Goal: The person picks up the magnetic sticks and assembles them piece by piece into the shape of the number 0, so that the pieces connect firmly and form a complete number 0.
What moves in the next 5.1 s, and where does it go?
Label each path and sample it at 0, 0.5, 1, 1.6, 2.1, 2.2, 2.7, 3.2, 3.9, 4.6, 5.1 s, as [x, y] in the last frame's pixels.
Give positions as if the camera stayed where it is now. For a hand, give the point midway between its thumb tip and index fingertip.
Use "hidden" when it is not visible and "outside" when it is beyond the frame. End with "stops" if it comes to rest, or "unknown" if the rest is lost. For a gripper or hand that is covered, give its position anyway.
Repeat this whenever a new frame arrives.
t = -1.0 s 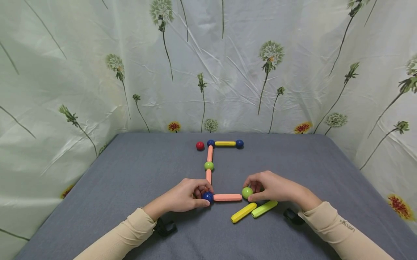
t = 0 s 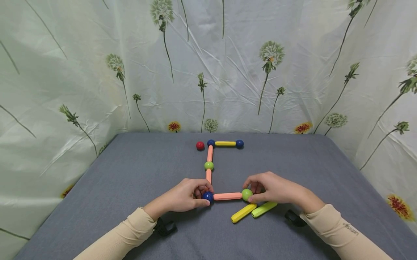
yellow magnetic stick: [244, 213] [244, 213] [244, 213] [244, 212] [240, 217] [239, 218] [235, 221] [237, 220] [242, 215] [267, 190] [273, 184]
lime green magnetic stick: [265, 209] [265, 209] [265, 209] hidden hidden hidden hidden hidden hidden [298, 204] [302, 202]
right hand: [243, 198] [247, 198] [243, 212] [242, 216] [237, 221] [236, 222] [233, 226] [243, 225] [249, 222] [272, 200] [278, 191]

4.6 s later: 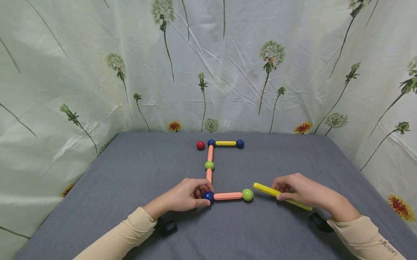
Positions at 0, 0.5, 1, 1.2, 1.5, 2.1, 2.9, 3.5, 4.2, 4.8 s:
yellow magnetic stick: [267, 190] [273, 184] [274, 178] [272, 176] [269, 169] [257, 167] [248, 171] [246, 174] [245, 177] [244, 178]
right hand: [272, 200] [278, 191] [278, 187] [278, 184] [274, 180] [260, 179] [249, 183] [248, 185] [246, 187] [246, 188]

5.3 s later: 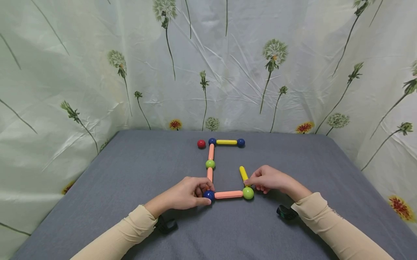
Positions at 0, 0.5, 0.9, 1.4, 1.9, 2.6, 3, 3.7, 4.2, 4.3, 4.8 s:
left hand: [211, 200] [211, 199] [211, 199] [211, 198] [210, 187] [210, 164] [210, 164] [212, 170] stops
right hand: [247, 187] [247, 187] [247, 189] [248, 190] [247, 189] [247, 188] [247, 178] [221, 147] [206, 141] [204, 141] [198, 143]

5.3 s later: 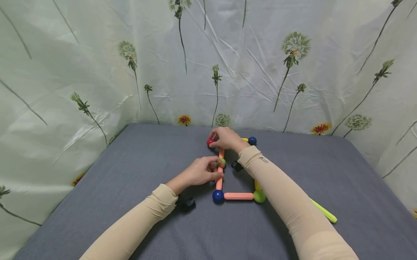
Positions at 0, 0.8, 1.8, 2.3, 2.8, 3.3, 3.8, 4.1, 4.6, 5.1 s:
red magnetic ball: [211, 144] [228, 139] [249, 149] [252, 155] [254, 157] [256, 160] [257, 161] stops
left hand: [222, 173] [224, 173] [250, 190] [257, 194] [259, 196] [262, 196] stops
right hand: [208, 143] [225, 139] [245, 151] [249, 155] [251, 158] [253, 159] [254, 161] stops

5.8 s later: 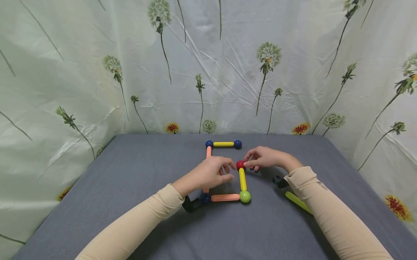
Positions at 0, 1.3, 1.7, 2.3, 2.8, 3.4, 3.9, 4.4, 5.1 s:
lime green magnetic stick: [298, 203] [298, 203] [298, 203] [298, 203] [295, 200] [294, 194] [278, 174] [260, 155] [242, 148]
left hand: [233, 176] [206, 143] [208, 142] stops
right hand: [243, 165] [269, 176] [278, 181] [292, 195] [299, 205] [298, 202] [282, 180] [261, 160] [242, 151]

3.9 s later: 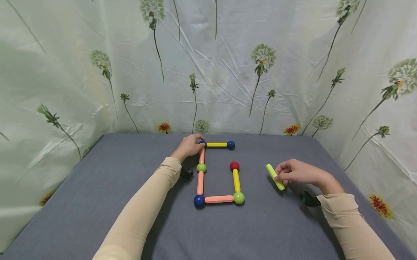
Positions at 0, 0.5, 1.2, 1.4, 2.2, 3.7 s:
lime green magnetic stick: [275, 177] [256, 157] [237, 150] [235, 150] [234, 153] [232, 155]
right hand: [275, 180] [255, 161] [236, 152] [233, 152] [232, 156] [233, 160]

